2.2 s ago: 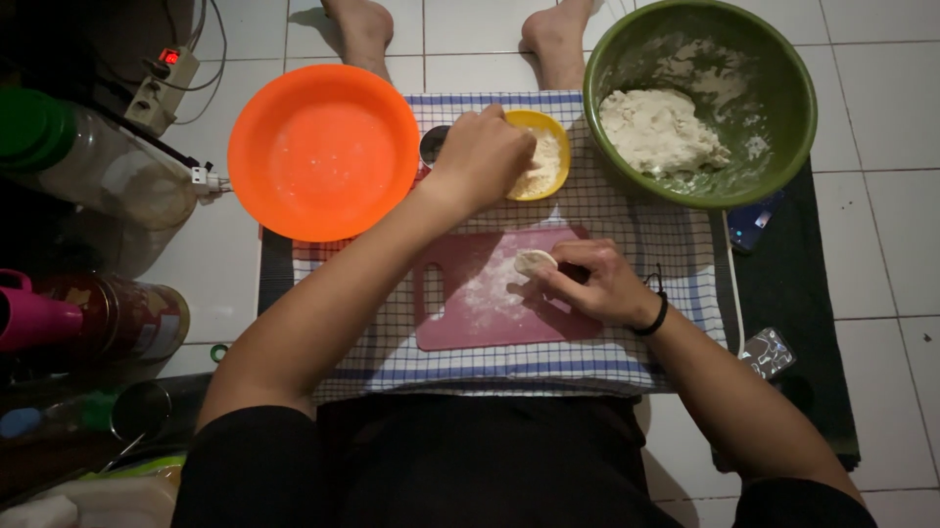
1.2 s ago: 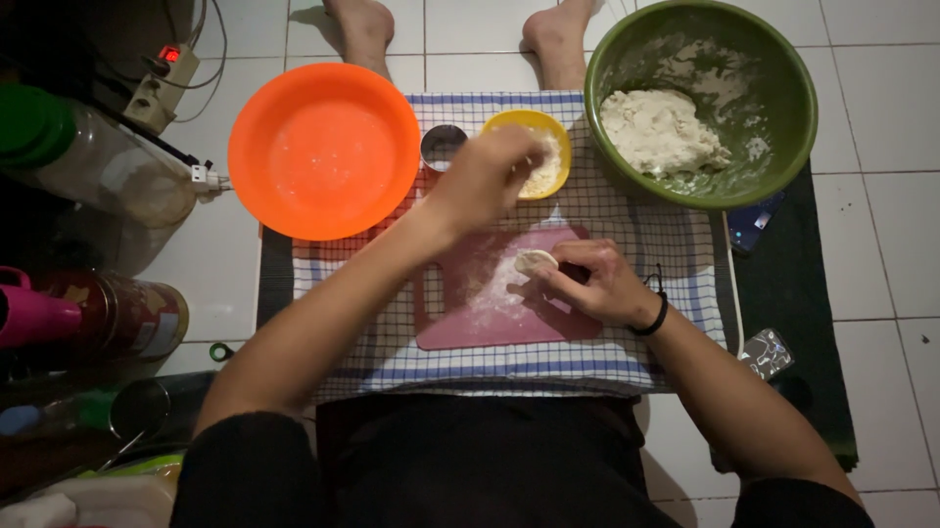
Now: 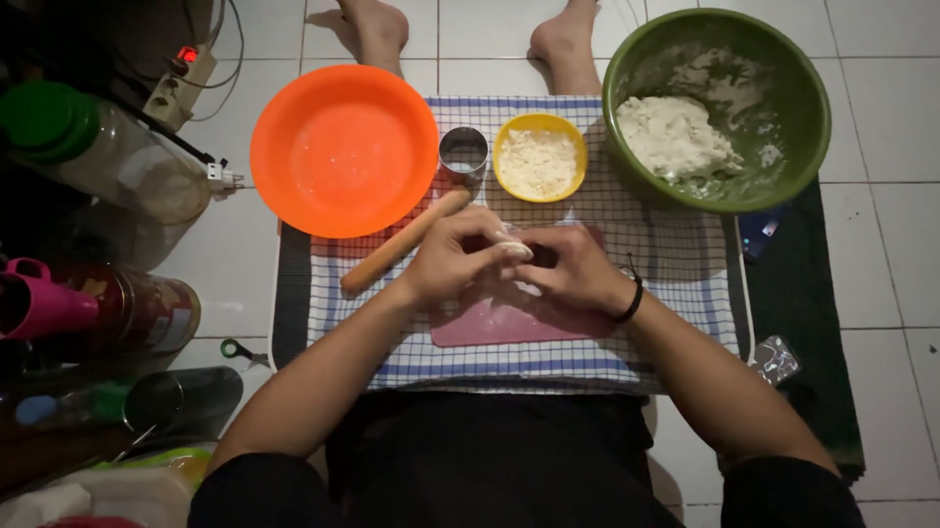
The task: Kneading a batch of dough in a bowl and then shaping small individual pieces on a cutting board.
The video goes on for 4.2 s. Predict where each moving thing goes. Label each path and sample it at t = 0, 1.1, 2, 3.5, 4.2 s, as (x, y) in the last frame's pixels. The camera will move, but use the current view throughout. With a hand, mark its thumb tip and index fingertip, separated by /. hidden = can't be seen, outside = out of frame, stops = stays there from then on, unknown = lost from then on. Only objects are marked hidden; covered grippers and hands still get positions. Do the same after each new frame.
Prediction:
right hand: (511, 274)/(514, 259) (537, 228)/(536, 188) (537, 185)/(543, 185) (501, 269)/(512, 265) (509, 266)/(508, 262)

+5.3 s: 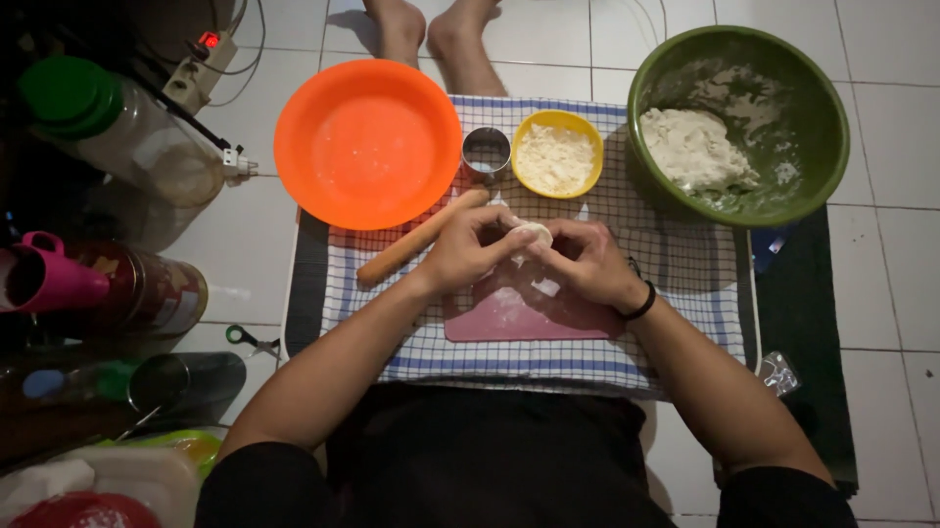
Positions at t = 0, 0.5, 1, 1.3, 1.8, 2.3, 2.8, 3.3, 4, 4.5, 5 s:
right hand: (529, 253)/(534, 254) (529, 251)/(534, 253) (529, 252)/(535, 256) (530, 252)/(535, 256) (529, 252)/(541, 272) stops

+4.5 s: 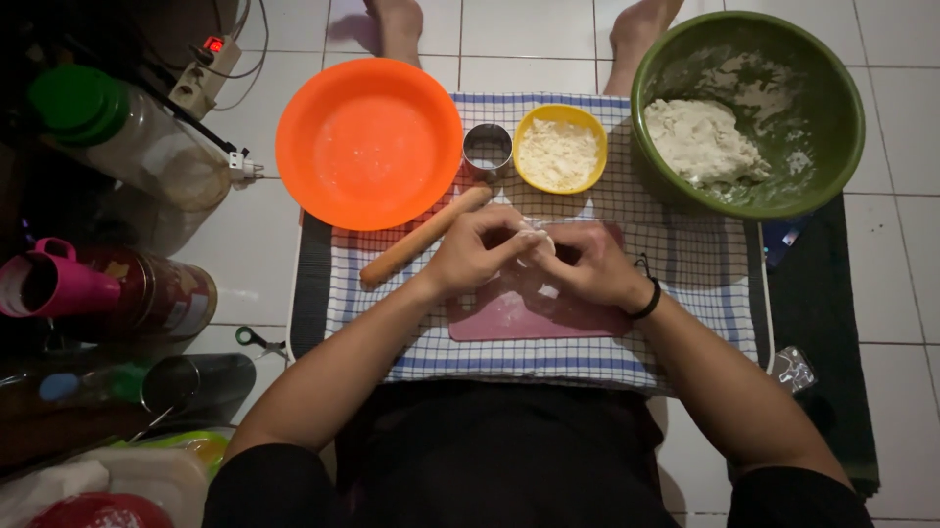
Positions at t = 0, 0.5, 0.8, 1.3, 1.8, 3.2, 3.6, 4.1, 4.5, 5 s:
left hand: (536, 242)/(535, 241) (529, 239)/(526, 244) (536, 249)/(531, 245) (532, 241)/(528, 242) (525, 234)/(519, 234) (531, 237)/(536, 231) (527, 235)/(542, 227) stops

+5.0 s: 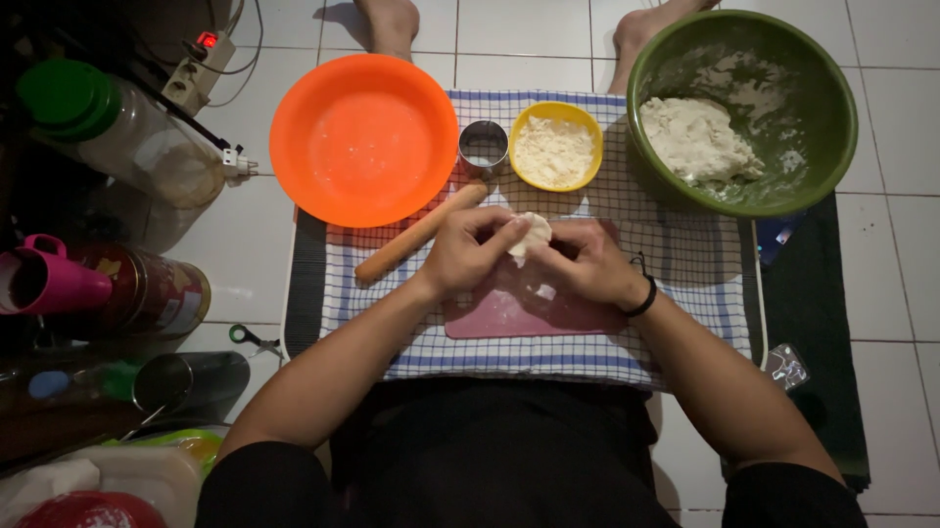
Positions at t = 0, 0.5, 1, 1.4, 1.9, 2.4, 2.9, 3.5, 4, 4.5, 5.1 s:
left hand: (527, 226)/(531, 231) (530, 231)/(533, 224) (526, 229)/(530, 211) (528, 226)/(530, 213) (527, 236)/(527, 226) (525, 237)/(530, 225) (523, 226)/(523, 217) (525, 235)/(528, 225) (523, 225)/(523, 217) (527, 234)/(526, 232) (523, 233)/(519, 236)
right hand: (528, 252)/(545, 266) (533, 248)/(542, 265) (532, 233)/(532, 243) (532, 230)/(531, 229) (532, 236)/(530, 231) (532, 234)/(531, 228) (525, 247)/(523, 224) (532, 244)/(530, 232) (527, 236)/(525, 227) (528, 238)/(527, 228) (532, 227)/(534, 220)

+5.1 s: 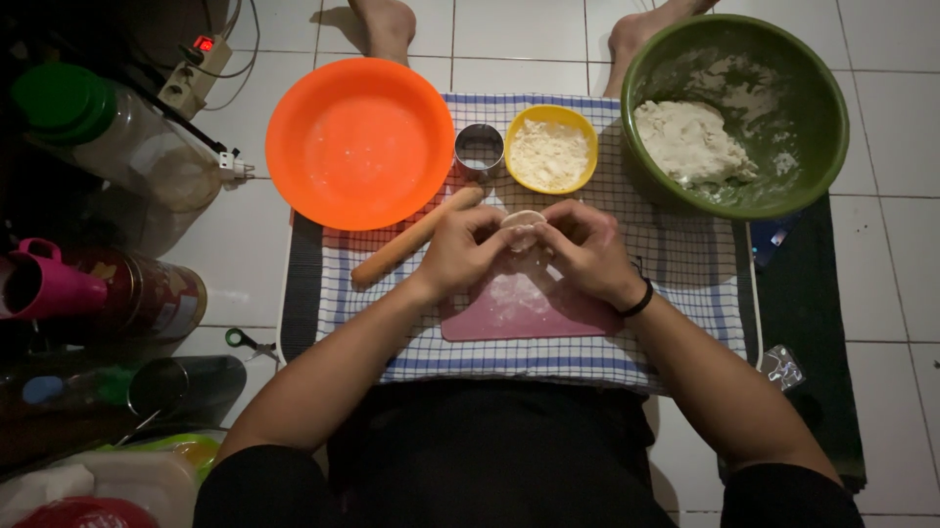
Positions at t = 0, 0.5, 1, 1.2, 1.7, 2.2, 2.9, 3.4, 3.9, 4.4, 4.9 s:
small white dough piece: (523, 229) (521, 234) (520, 234) (519, 239) (523, 228) (518, 237) (523, 244) (521, 234) (519, 248) (521, 248) (526, 231)
left hand: (522, 236)/(517, 239) (519, 230)/(521, 238) (524, 238)/(525, 216) (524, 235)/(527, 228) (520, 225)/(521, 224) (521, 230)/(522, 230) (527, 241)/(529, 233) (517, 226)/(518, 224) (523, 241)/(523, 241) (519, 234)/(528, 238) (528, 242)/(533, 228)
right hand: (531, 230)/(532, 223) (523, 240)/(522, 228) (528, 240)/(530, 225) (529, 245)/(532, 226) (523, 237)/(522, 239) (526, 244)/(524, 240) (530, 247)/(530, 255) (525, 249)/(529, 263) (513, 262)/(534, 273) (527, 241)/(544, 272) (542, 227)/(540, 254)

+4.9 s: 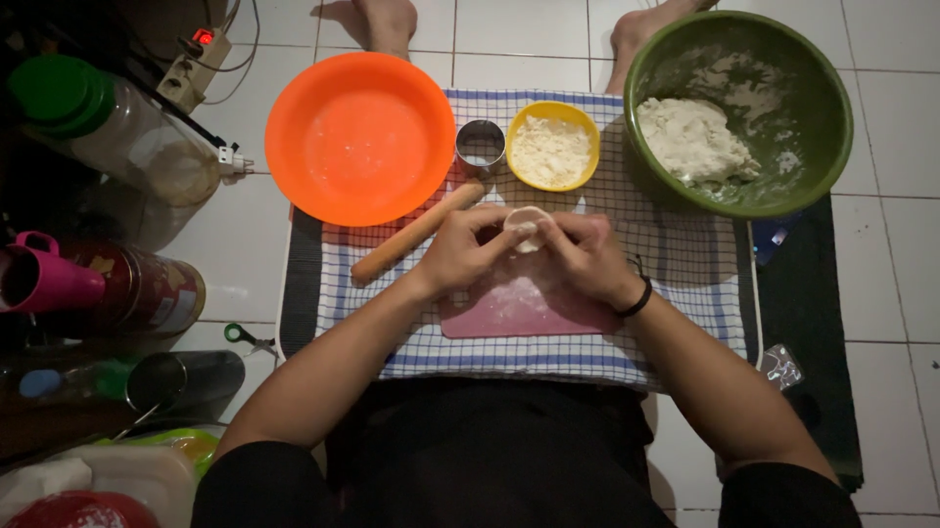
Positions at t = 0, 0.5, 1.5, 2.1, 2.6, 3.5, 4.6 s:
left hand: (529, 238)/(535, 224) (522, 221)/(529, 206) (524, 233)/(522, 220) (528, 223)/(527, 205) (518, 238)/(517, 197) (519, 222)/(520, 197) (522, 227)/(516, 200)
right hand: (543, 223)/(541, 250) (529, 225)/(530, 214) (535, 232)/(533, 223) (526, 256)/(524, 204) (533, 231)/(533, 207) stops

